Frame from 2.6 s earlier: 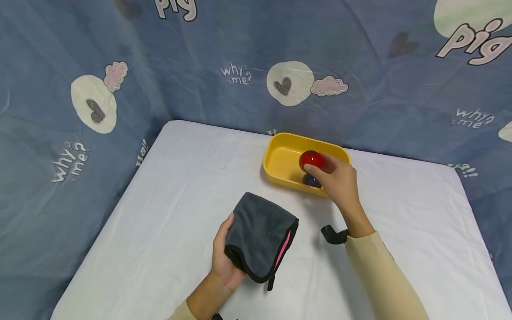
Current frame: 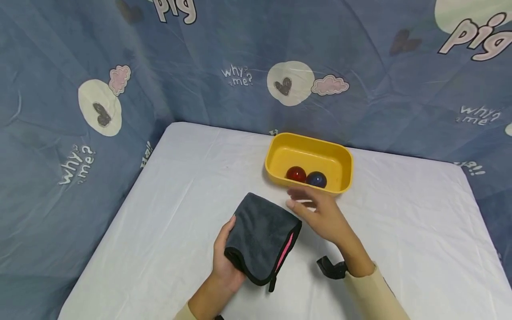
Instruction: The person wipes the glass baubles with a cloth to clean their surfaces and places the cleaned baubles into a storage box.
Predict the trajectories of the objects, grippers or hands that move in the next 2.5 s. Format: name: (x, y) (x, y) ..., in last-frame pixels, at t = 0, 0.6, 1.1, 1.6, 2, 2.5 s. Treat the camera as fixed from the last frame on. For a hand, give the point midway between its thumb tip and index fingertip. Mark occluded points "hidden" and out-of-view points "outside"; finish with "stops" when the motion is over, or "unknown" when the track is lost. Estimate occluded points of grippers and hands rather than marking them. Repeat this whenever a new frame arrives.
folded gray cleaning cloth: (262, 237) (261, 243) (249, 242) (224, 232) (217, 228) (216, 229)
left hand: (237, 211) (239, 220) (225, 230) (202, 220) (193, 215) (189, 212)
right hand: (281, 195) (276, 224) (277, 218) (297, 223) (302, 230) (305, 234)

